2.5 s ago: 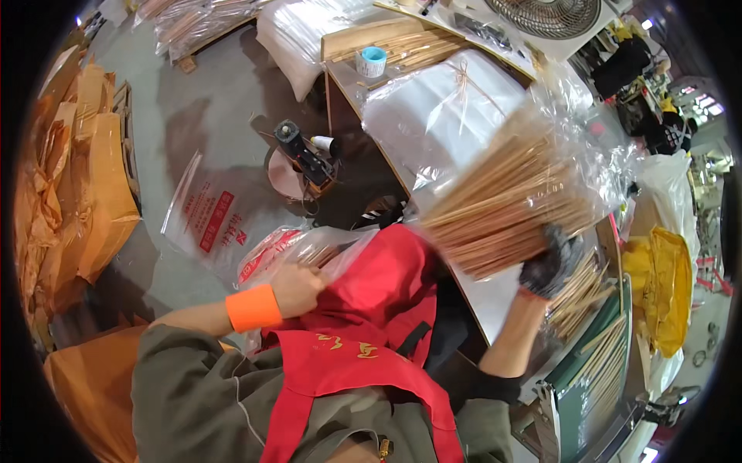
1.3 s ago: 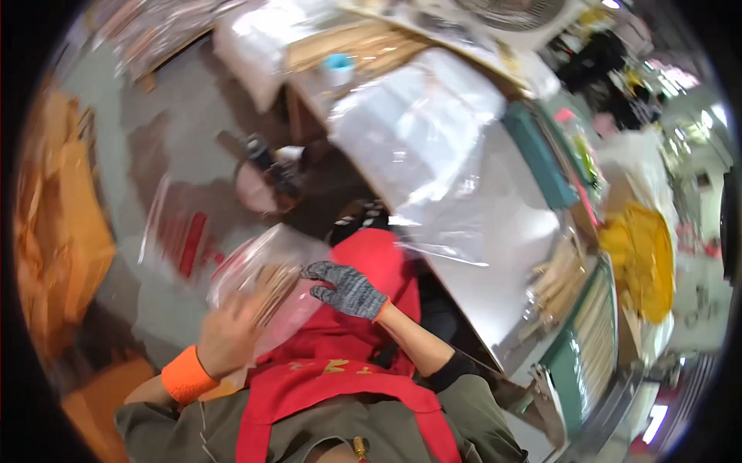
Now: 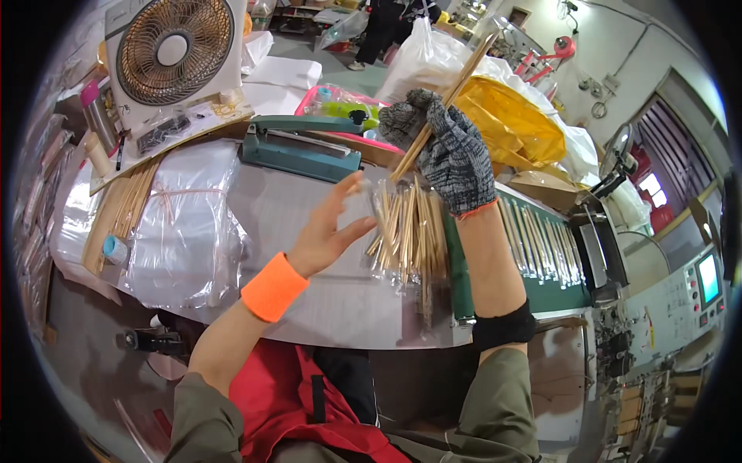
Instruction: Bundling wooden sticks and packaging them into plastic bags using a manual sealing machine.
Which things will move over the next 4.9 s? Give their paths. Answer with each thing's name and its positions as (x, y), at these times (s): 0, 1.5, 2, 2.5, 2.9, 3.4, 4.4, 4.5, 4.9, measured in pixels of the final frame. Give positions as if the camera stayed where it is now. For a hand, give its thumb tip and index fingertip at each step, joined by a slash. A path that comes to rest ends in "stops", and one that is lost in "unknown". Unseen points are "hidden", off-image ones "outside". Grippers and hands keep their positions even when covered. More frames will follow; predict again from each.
single pair of wooden sticks: (443, 106) (348, 355) (407, 383) (442, 355) hidden hidden hidden hidden hidden
bundle of wrapped wooden sticks: (410, 229) (410, 229) (410, 229) (410, 229) (410, 229) (404, 224) (372, 236) (369, 236) (367, 240)
left hand: (368, 216)/(362, 182) (345, 365)/(343, 370) (400, 388)/(402, 386) (426, 365)/(426, 366) (318, 340)/(319, 322) outside (125, 230)/(122, 234) (124, 231)/(122, 234) (139, 197)/(133, 197)
right hand: (434, 108)/(412, 101) (367, 351)/(363, 343) (581, 379)/(577, 378) (463, 379)/(470, 357) (563, 160)/(565, 157) (402, 234)/(434, 210) (408, 222)/(434, 206) (412, 215)/(439, 210) (390, 242)/(401, 226)

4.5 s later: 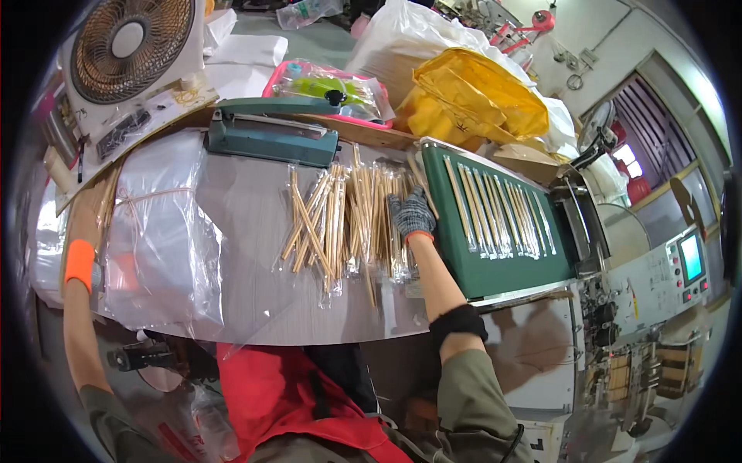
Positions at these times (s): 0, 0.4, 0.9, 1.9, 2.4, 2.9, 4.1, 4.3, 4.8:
bundle of wrapped wooden sticks: (350, 220) (351, 226) (367, 231) (362, 234) (303, 387) (311, 396) (315, 399) (320, 395) (301, 394)
left hand: (94, 247)/(92, 250) (102, 211)/(96, 211) (318, 245)/(301, 216) (366, 211)/(357, 198) (299, 390)/(281, 350) (327, 380)/(305, 341) (277, 306)/(268, 272) (285, 310)/(272, 297) (252, 326)/(250, 325)
right hand: (393, 194)/(420, 187) (374, 226)/(384, 207) (520, 218)/(526, 226) (361, 213)/(365, 210) (326, 383)/(324, 348) (306, 359)/(291, 315) (321, 338)/(311, 332) (325, 339)/(315, 329) (271, 344)/(264, 332)

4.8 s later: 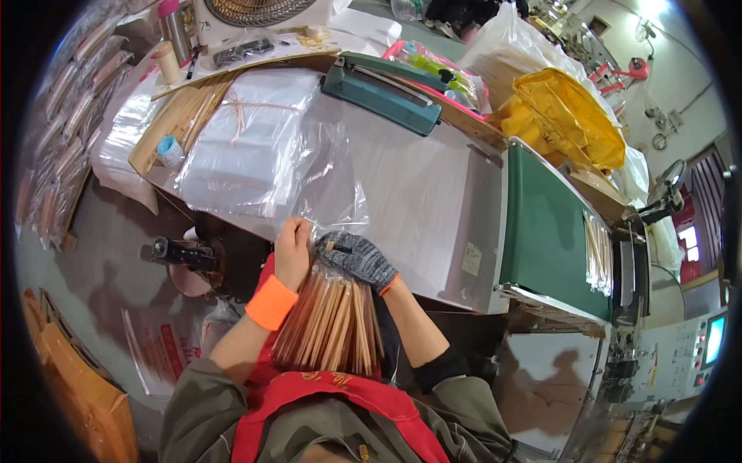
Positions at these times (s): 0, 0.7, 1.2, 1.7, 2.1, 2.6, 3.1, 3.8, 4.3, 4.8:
large plastic bag with red print: (220, 326) (220, 326) (220, 326) (220, 326) (220, 326) hidden hidden hidden (221, 331) (225, 367)
bundle of wrapped wooden sticks: (332, 318) (327, 306) (329, 296) (350, 152) (360, 175) (356, 202) (380, 200) (360, 151) (370, 144) (336, 178)
clear plastic bag: (328, 191) (331, 264) (330, 280) (350, 158) (368, 165) (366, 187) (385, 193) (364, 143) (373, 139) (337, 176)
left hand: (313, 241)/(312, 239) (295, 291)/(290, 277) (290, 351)/(292, 344) (298, 144)/(307, 141) (320, 90)/(311, 81) (342, 118)/(334, 108) (357, 189)/(353, 160) (376, 110)/(378, 118) (238, 355)/(236, 333) (246, 398)/(237, 378)
right hand: (325, 260)/(321, 251) (359, 314)/(364, 294) (363, 331)/(356, 325) (408, 164)/(399, 153) (473, 129)/(477, 104) (444, 232)/(450, 207) (418, 188)/(406, 174) (426, 81)/(428, 74) (444, 89)/(446, 85) (358, 161)/(350, 157)

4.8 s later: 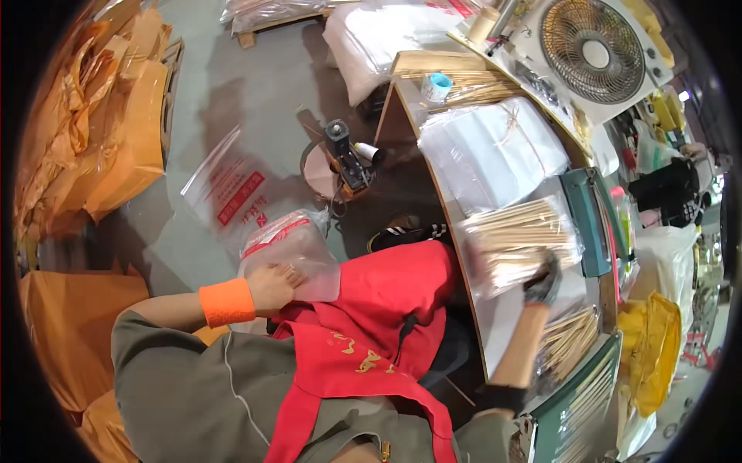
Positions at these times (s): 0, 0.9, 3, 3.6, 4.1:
large plastic bag with red print: (290, 257) (300, 249) (568, 281) (329, 251) (320, 241)
bundle of wrapped wooden sticks: (519, 243) (336, 229) hidden hidden hidden
clear plastic bag: (522, 243) (347, 222) hidden hidden hidden
bundle of wrapped wooden sticks: (568, 339) (568, 339) (524, 265) (520, 275) (520, 275)
left hand: (286, 300)/(299, 280) (247, 288)/(241, 284) outside (313, 233)/(331, 210) (324, 199)/(323, 197)
right hand: (551, 254)/(547, 245) (344, 237)/(337, 204) (544, 309)/(554, 310) (315, 282)/(312, 263) (305, 270)/(307, 264)

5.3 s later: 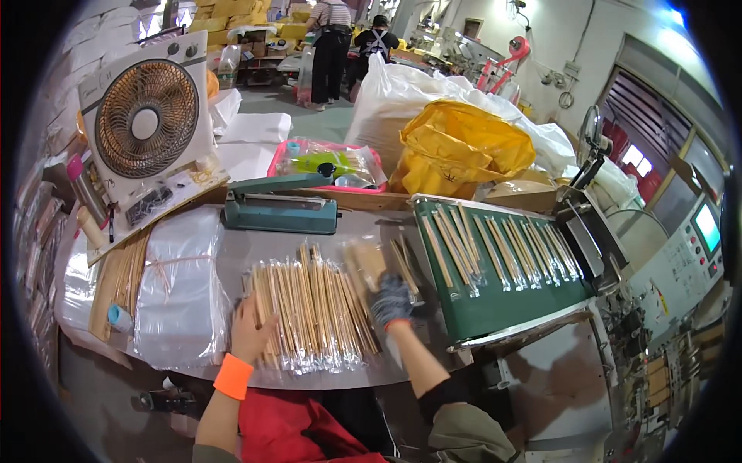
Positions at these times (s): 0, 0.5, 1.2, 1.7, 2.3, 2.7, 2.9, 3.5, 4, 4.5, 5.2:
bundle of wrapped wooden sticks: (311, 310) (288, 311) (289, 313) (296, 313) (308, 316) (316, 309) (343, 299) (311, 332) (314, 423) (312, 433) (303, 434)
left hand: (277, 320)/(254, 294) (270, 322)/(255, 301) (269, 323)/(256, 304) (265, 322)/(255, 304) (276, 335)/(257, 309) (286, 324)/(267, 300) (306, 321)/(286, 297) (303, 304)/(290, 289) (304, 425)/(272, 387) (312, 401)/(286, 380) (272, 358)/(267, 357)
right hand: (375, 289)/(384, 272) (313, 317)/(322, 296) (321, 318)/(324, 301) (342, 302)/(346, 281) (540, 252)/(550, 256) (486, 244)/(490, 242) (407, 258)/(412, 257) (309, 310)/(313, 294) (327, 400)/(328, 367) (292, 387)/(283, 372) (297, 399)/(285, 387)

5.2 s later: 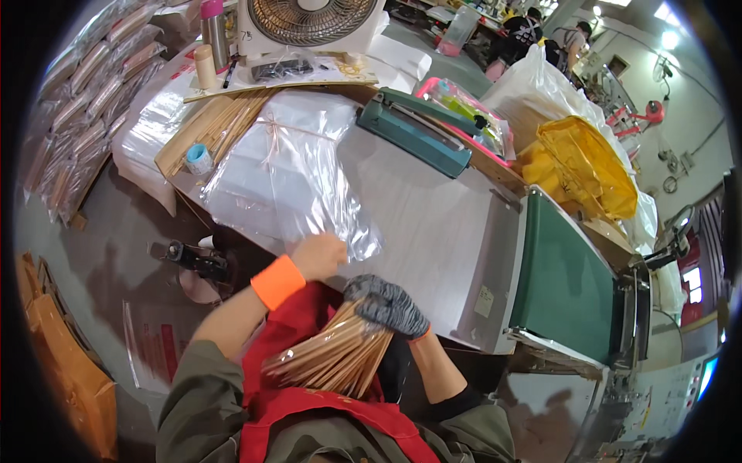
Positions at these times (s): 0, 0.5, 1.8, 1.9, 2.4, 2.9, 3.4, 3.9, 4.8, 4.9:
large plastic bag with red print: (230, 344) (230, 344) (230, 344) (230, 344) (230, 344) (230, 344) (230, 344) (230, 344) (236, 326) (222, 345)
bundle of wrapped wooden sticks: (336, 347) (342, 338) (341, 331) (337, 331) (348, 327) (389, 217) (406, 230) (396, 207) (411, 182) (411, 182)
clear plastic bag: (330, 214) (350, 286) (354, 293) (347, 295) (353, 306) (388, 223) (414, 220) (404, 189) (414, 178) (414, 178)
left hand: (343, 261)/(336, 259) (339, 352)/(337, 348) (295, 355)/(294, 350) (310, 313)/(307, 309) (300, 370)/(304, 366) (354, 188)/(359, 182) (411, 173)/(410, 169) (412, 188)/(407, 171) (247, 341)/(244, 320) (232, 392)/(218, 364)
right hand: (359, 311)/(353, 294) (347, 326)/(353, 300) (381, 344)/(383, 329) (381, 340)/(381, 325) (366, 381)/(364, 372) (446, 253)/(444, 245) (466, 203)/(478, 173) (455, 119)/(455, 119) (478, 141)/(485, 132) (460, 141)/(468, 140)

